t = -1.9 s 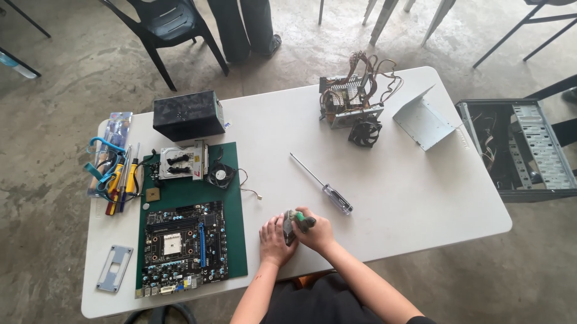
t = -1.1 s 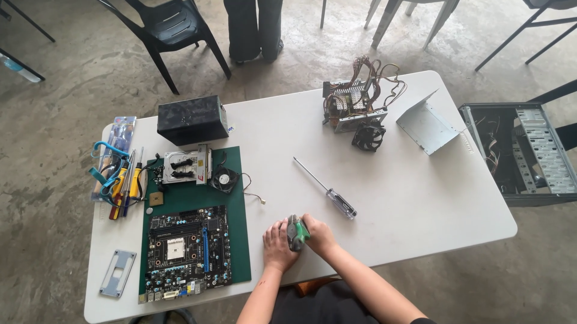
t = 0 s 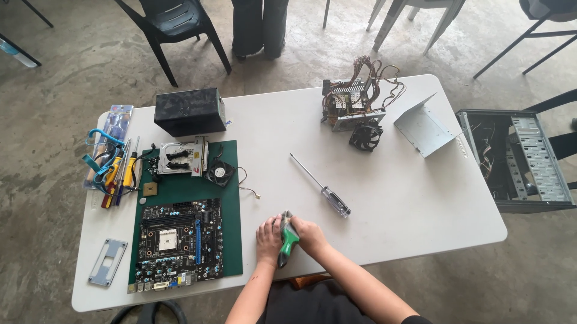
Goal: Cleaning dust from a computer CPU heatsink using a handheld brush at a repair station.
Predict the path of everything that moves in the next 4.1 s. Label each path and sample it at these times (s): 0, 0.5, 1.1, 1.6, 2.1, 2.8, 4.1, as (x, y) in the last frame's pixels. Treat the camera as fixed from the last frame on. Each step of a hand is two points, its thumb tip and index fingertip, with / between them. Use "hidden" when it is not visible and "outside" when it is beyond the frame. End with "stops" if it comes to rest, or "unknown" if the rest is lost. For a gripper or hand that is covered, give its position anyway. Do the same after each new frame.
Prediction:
green-handled paintbrush: (287, 239) (295, 225) (297, 222) (296, 221) (328, 226) (321, 232) (300, 221)
left hand: (282, 225)/(280, 211) (296, 237)/(281, 211) stops
right hand: (294, 229)/(290, 222) (298, 222)/(296, 217) (296, 227)/(299, 219) (295, 226)/(295, 218) (311, 213)/(313, 208) (309, 214)/(313, 208) (294, 225)/(302, 226)

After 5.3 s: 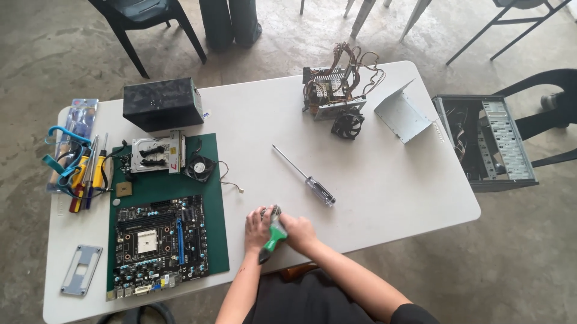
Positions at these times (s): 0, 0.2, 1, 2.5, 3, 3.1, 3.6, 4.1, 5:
green-handled paintbrush: (273, 236) (280, 225) (289, 228) (305, 217) (288, 219) (288, 223) (290, 230) (294, 228) (300, 218)
left hand: (277, 217)/(273, 200) (287, 230)/(273, 203) (285, 228)/(272, 204) (292, 227)/(272, 202) (290, 227)/(272, 202) (289, 226)/(272, 202) (287, 226)/(272, 202) (285, 224)/(272, 202) (287, 229)/(273, 202)
right hand: (280, 231)/(282, 222) (288, 220)/(289, 214) (289, 219)/(287, 214) (286, 216)/(294, 214) (280, 219)/(278, 215) (281, 224)/(276, 218) (279, 230)/(282, 225) (280, 230)/(280, 227) (286, 214)/(284, 205)

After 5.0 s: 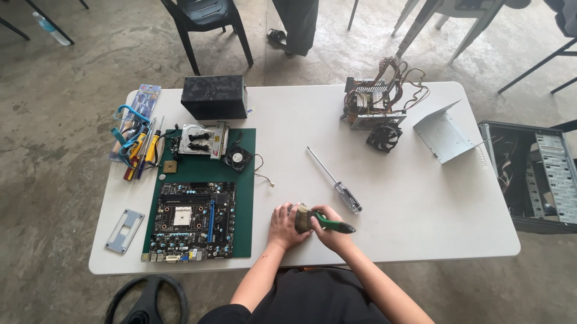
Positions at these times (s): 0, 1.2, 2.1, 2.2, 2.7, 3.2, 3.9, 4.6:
finned metal CPU heatsink: (301, 221) (301, 222) (302, 220) (303, 219) (301, 218) (294, 212) (295, 196) (292, 202)
green-handled paintbrush: (325, 222) (316, 213) (317, 214) (316, 213) (317, 219) (336, 212) (320, 226) (347, 228)
left hand: (310, 232)/(300, 204) (309, 232)/(301, 202) (309, 232)/(300, 204) (311, 230)/(301, 204) (308, 230)/(299, 203) (311, 215)/(283, 200) (294, 180)/(311, 181) (273, 184)/(303, 181)
right hand: (311, 216)/(311, 208) (304, 217)/(301, 208) (307, 216)/(305, 207) (311, 216)/(309, 207) (322, 217)/(315, 207) (328, 212)/(327, 203) (311, 215)/(304, 205) (334, 213)/(336, 199)

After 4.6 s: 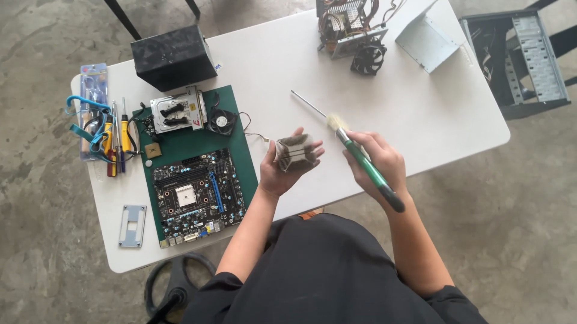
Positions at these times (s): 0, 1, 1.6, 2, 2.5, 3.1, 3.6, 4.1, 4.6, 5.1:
finned metal CPU heatsink: (296, 153) (297, 143) (298, 145) (294, 145) (282, 139) (278, 144) stops
green-handled paintbrush: (362, 162) (353, 200) (359, 192) (372, 178) (362, 152) (349, 157) (358, 154) (336, 150) (335, 150) (341, 148)
left hand: (272, 139)/(301, 128) (276, 134)/(298, 114) (275, 131)/(307, 115) (269, 130)/(304, 118) (255, 124)/(291, 112) (252, 128)/(286, 117) (248, 132)/(276, 114) (262, 133)/(275, 116) (260, 131)/(271, 117) (262, 134)/(272, 122)
right hand: (345, 151)/(345, 137) (328, 188)/(324, 176) (334, 181)/(332, 166) (345, 171)/(338, 164) (349, 150)/(342, 140) (334, 149)/(332, 145) (334, 147)/(334, 127) (321, 141)/(322, 136) (313, 141)/(321, 140) (318, 141)/(323, 139)

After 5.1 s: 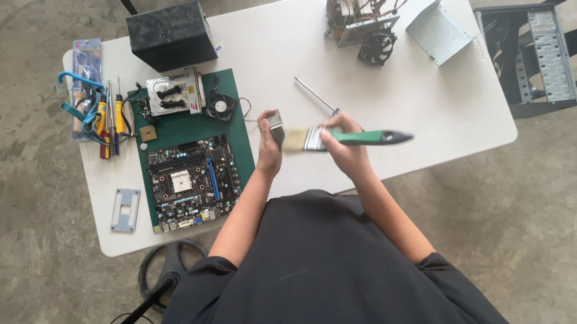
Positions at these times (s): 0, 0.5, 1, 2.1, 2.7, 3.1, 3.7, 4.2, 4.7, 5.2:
green-handled paintbrush: (345, 139) (344, 145) (338, 139) (330, 143) (327, 148) (330, 144) (332, 139) (338, 134) (327, 149) (332, 153)
left hand: (263, 120)/(274, 109) (267, 120)/(278, 111) (266, 122)/(278, 115) (263, 123)/(270, 117) (269, 124)/(279, 119) (267, 125)/(276, 120) (270, 124)/(280, 121) (266, 123)/(277, 118) (263, 123)/(272, 118) (267, 128)/(276, 124)
right hand: (322, 131)/(327, 128) (322, 137)/(325, 132) (319, 133)/(322, 128) (305, 133)/(312, 137) (302, 139)/(310, 139) (305, 134)/(314, 133) (306, 131)/(316, 132) (316, 124)/(323, 127) (303, 141)/(310, 140) (308, 147)/(315, 147)

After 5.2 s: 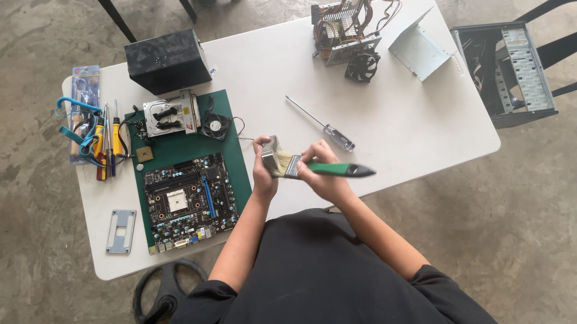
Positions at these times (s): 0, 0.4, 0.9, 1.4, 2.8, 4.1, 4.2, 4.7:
green-handled paintbrush: (321, 168) (334, 162) (322, 166) (317, 167) (324, 155) (333, 151) (328, 158) (335, 151)
left hand: (259, 145)/(267, 141) (253, 143)/(261, 137) (260, 140)/(266, 134) (255, 139)/(261, 134) (259, 140)/(264, 136) (266, 139)/(275, 135) (260, 139)/(271, 134) (256, 136)/(279, 124)
right hand: (298, 163)/(304, 163) (312, 156)/(318, 156) (299, 160)/(305, 161) (292, 163)/(298, 161) (301, 152)/(307, 150) (306, 150)/(310, 144) (302, 164)/(303, 154) (315, 153)/(312, 150)

